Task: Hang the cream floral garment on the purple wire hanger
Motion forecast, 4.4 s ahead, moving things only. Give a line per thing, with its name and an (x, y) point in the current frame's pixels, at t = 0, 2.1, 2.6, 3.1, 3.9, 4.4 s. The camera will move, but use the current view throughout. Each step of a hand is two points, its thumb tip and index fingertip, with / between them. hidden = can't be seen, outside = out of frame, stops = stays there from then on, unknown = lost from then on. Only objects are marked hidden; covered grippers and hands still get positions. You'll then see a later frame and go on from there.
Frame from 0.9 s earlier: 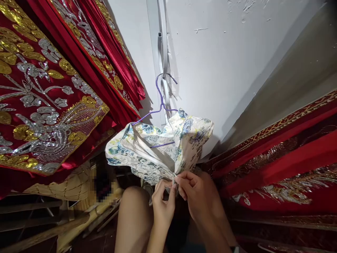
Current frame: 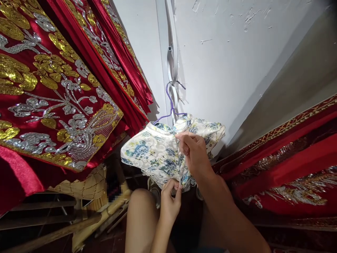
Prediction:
cream floral garment: (168, 151) (190, 177) (179, 188) (188, 216) (177, 186) (173, 170)
purple wire hanger: (173, 116) (173, 116) (173, 116) (173, 116) (173, 116) (184, 123)
left hand: (180, 184)/(180, 191) (173, 172)/(175, 174) (214, 209)/(217, 214) (168, 174)/(187, 180) (164, 194)/(158, 197) (134, 161)/(137, 154)
right hand: (175, 136)/(184, 146) (208, 182)/(209, 185) (186, 166)/(181, 185) (178, 228)/(180, 219) (191, 142)/(184, 134) (201, 146)/(207, 150)

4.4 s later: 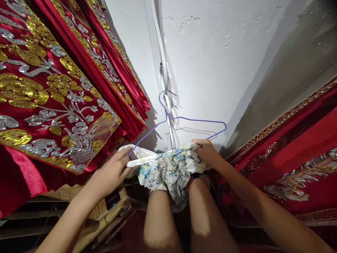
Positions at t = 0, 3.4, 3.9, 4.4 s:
cream floral garment: (168, 172) (145, 198) (166, 159) (161, 164)
purple wire hanger: (174, 128) (176, 153) (177, 113) (172, 124)
right hand: (194, 149)/(200, 152) (196, 171)/(198, 147) (203, 141)/(204, 113) (189, 177)/(189, 173)

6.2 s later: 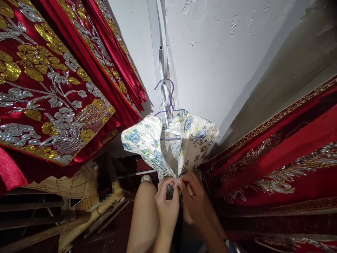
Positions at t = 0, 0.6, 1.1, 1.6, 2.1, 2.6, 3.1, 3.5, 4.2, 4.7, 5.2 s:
cream floral garment: (168, 148) (160, 154) (164, 152) (165, 150) (174, 149) (173, 146) (178, 150) (193, 165) (180, 207) (166, 173) (161, 158)
left hand: (176, 184)/(177, 183) (174, 187)/(176, 188) (175, 190)/(177, 194) (170, 179)/(173, 181) (173, 126)/(174, 128) (127, 110)/(131, 113) (135, 152)/(134, 157) (158, 168)/(158, 171) (179, 185)/(182, 172) (148, 187)/(147, 184) (135, 138)/(136, 139)
right hand: (180, 181)/(178, 185) (179, 157)/(176, 159) (177, 133)/(174, 136) (180, 126)/(176, 130) (180, 133)/(174, 135) (170, 159)/(168, 163) (185, 168)/(184, 174) (218, 172)/(218, 173) (184, 193)/(177, 199) (181, 137)/(179, 130) (184, 137)/(191, 143)

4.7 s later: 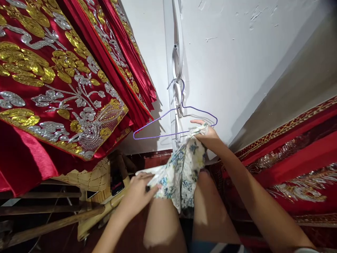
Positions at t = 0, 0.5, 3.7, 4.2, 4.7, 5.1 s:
cream floral garment: (178, 172) (173, 157) (171, 165) (165, 166) (165, 158) (164, 160)
purple wire hanger: (178, 118) (187, 117) (180, 114) stops
left hand: (160, 184)/(158, 182) (148, 136)/(149, 138) unknown
right hand: (193, 137)/(190, 129) (196, 137)/(203, 143) (203, 188)/(200, 187) (189, 181)/(189, 183) unknown

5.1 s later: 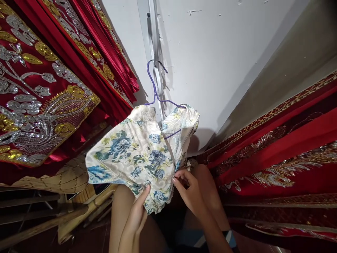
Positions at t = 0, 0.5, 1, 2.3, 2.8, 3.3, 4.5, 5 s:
cream floral garment: (146, 156) (146, 157) (152, 152) (156, 137) (155, 139) (169, 143) (181, 180) (177, 182)
left hand: (150, 182)/(151, 176) (150, 185)/(149, 176) (146, 182)/(136, 179) (163, 156)/(163, 153) (126, 119)/(129, 120) (128, 149)/(126, 154) (160, 191)/(152, 199) (167, 193)/(167, 200)
right hand: (174, 178)/(174, 179) (175, 180)/(176, 186) (175, 178)/(178, 187) (164, 126)/(164, 133) (165, 140)/(173, 147) (170, 167)/(175, 173) (182, 158)/(188, 164) (175, 170)/(187, 171)

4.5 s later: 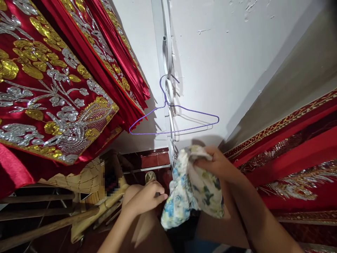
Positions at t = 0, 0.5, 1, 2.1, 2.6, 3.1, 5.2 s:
cream floral garment: (192, 186) (189, 187) (167, 172) (181, 156) (181, 155) (182, 154) (158, 160)
left hand: (170, 196)/(163, 204) (178, 199)/(178, 206) (136, 184)/(139, 183) (140, 122)/(140, 125) unknown
right hand: (194, 164)/(200, 169) (189, 174)/(200, 176) (184, 134)/(179, 135) (215, 131)/(213, 128) unknown

